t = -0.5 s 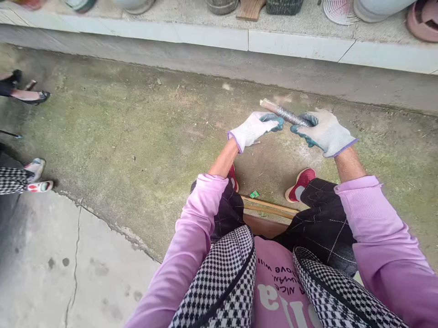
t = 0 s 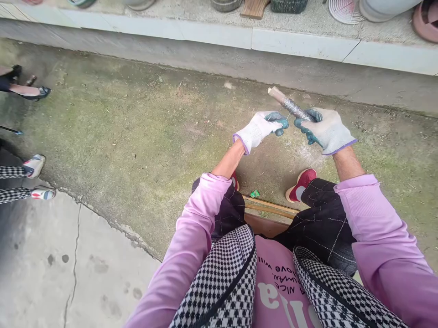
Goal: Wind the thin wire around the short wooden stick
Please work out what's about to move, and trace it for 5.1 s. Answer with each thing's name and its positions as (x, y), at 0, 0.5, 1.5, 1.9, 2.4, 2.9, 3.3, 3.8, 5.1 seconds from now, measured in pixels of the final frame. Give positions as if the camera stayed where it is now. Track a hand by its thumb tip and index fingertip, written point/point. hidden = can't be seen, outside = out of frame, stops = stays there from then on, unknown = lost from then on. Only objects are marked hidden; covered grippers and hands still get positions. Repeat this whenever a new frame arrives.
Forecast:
thick wooden stick wound with wire: (292, 107) (309, 97) (327, 87) (344, 76) (277, 156) (301, 106) (273, 158) (300, 101) (299, 107)
thin metal wire: (292, 114) (296, 112) (303, 107) (309, 108) hidden hidden hidden (290, 119) (287, 119)
left hand: (294, 125)/(286, 123) (295, 126)/(285, 127) (293, 129)/(285, 129) (287, 131)/(283, 132) (267, 133)/(267, 135) (276, 138)/(278, 137) (270, 138)/(270, 141) (273, 136)/(278, 135) (271, 133)/(273, 136)
right hand: (291, 125)/(300, 123) (296, 114)/(308, 113) (312, 101)/(317, 104) (325, 97)/(324, 104) (287, 163)/(293, 157) (295, 128)/(303, 125) (279, 164)/(286, 161) (291, 119)/(304, 118) (293, 119)/(303, 118)

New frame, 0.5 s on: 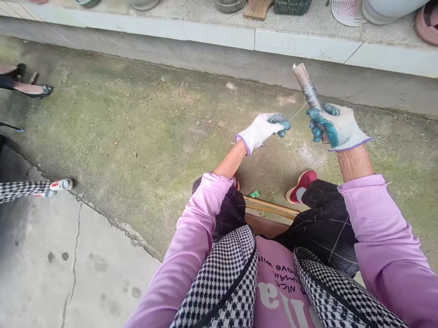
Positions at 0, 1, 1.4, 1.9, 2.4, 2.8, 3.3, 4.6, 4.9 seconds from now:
thick wooden stick wound with wire: (311, 97) (330, 88) (347, 77) (279, 156) (304, 107) (274, 158) (302, 102) (301, 107) (282, 130)
thin metal wire: (298, 112) (305, 108) (312, 109) hidden hidden hidden (292, 120) (289, 120) hidden
left hand: (298, 126)/(287, 127) (295, 129)/(287, 130) (289, 132)/(285, 132) (269, 133)/(269, 135) (278, 138)/(280, 137) (271, 138)/(272, 141) (275, 136)/(280, 136) (273, 133)/(275, 136) (270, 136)/(273, 138)
right hand: (298, 114)/(311, 114) (314, 102)/(320, 105) (328, 98)/(327, 105) (288, 163)/(294, 158) (298, 129)/(305, 126) (281, 165)/(288, 161) (293, 120)/(306, 118) (295, 120)/(306, 119) (283, 149)/(286, 143)

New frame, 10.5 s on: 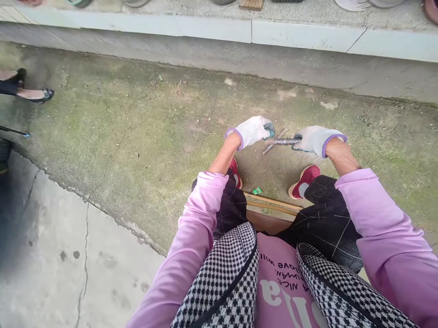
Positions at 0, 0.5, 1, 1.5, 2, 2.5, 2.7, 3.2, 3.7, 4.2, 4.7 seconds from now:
thick wooden stick wound with wire: (285, 141) (291, 133) (282, 137) (285, 142) (286, 112) (275, 164) (291, 131) (279, 129) (281, 143) (303, 96) (279, 147)
thin stick spool of wire: (274, 141) (273, 142) (268, 144) (268, 147) (275, 147) (274, 145) (276, 148) (273, 149) stops
left hand: (268, 135)/(270, 140) (266, 129)/(267, 135) (272, 135)/(279, 139) (267, 139)/(268, 143) (273, 137)/(279, 140) (262, 136)/(261, 140) (268, 138)/(269, 144) (265, 136)/(268, 140) unknown
right hand: (288, 148)/(296, 148) (301, 138)/(306, 140) (285, 152)/(288, 146) (295, 146)/(299, 147) (284, 132)/(291, 129) (285, 168)/(289, 164) (300, 139)/(306, 140) (278, 146)/(286, 141) (285, 149)/(293, 147) (295, 118)/(300, 116) (288, 153)/(294, 152)

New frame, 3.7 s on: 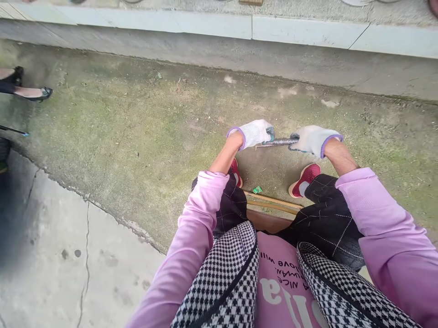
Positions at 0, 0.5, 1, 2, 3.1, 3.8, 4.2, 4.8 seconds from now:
thick wooden stick wound with wire: (282, 141) (304, 94) (280, 145) (303, 99) (289, 123) (294, 104) (294, 109) (293, 117)
thin stick spool of wire: (273, 148) (272, 148) (272, 149) (272, 152) (270, 142) (270, 139) (258, 142) (264, 146)
right hand: (286, 148)/(294, 145) (296, 116)/(301, 114) (289, 151)/(294, 150) (296, 124)/(299, 119) (288, 142)/(291, 135) (291, 123)/(301, 119) (292, 135)/(295, 127) (298, 127)/(302, 130)

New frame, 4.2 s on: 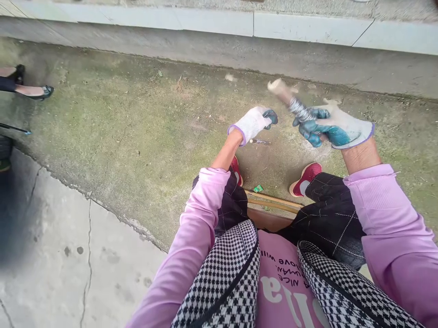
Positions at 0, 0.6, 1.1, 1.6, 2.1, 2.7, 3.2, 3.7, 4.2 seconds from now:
thick wooden stick wound with wire: (296, 108) (294, 116) (291, 107) (280, 139) (307, 90) (278, 142) (296, 99) (317, 87) (275, 146)
thin stick spool of wire: (259, 141) (265, 145) (269, 148) (269, 143) (268, 137) (267, 140) (266, 142) (264, 145) hidden
left hand: (271, 122)/(275, 125) (278, 126)/(280, 129) (281, 128)/(284, 132) (271, 127)/(273, 133) (281, 129)/(286, 131) (272, 126)/(274, 129) (279, 128)/(287, 132) (278, 135)/(283, 137) (268, 129)/(274, 133)
right hand: (294, 134)/(296, 126) (300, 126)/(304, 129) (288, 129)/(296, 125) (290, 145)/(294, 147) (296, 110)/(306, 108) (286, 153)/(294, 149) (289, 119)/(300, 115) (300, 105)/(310, 103) (284, 159)/(291, 151)

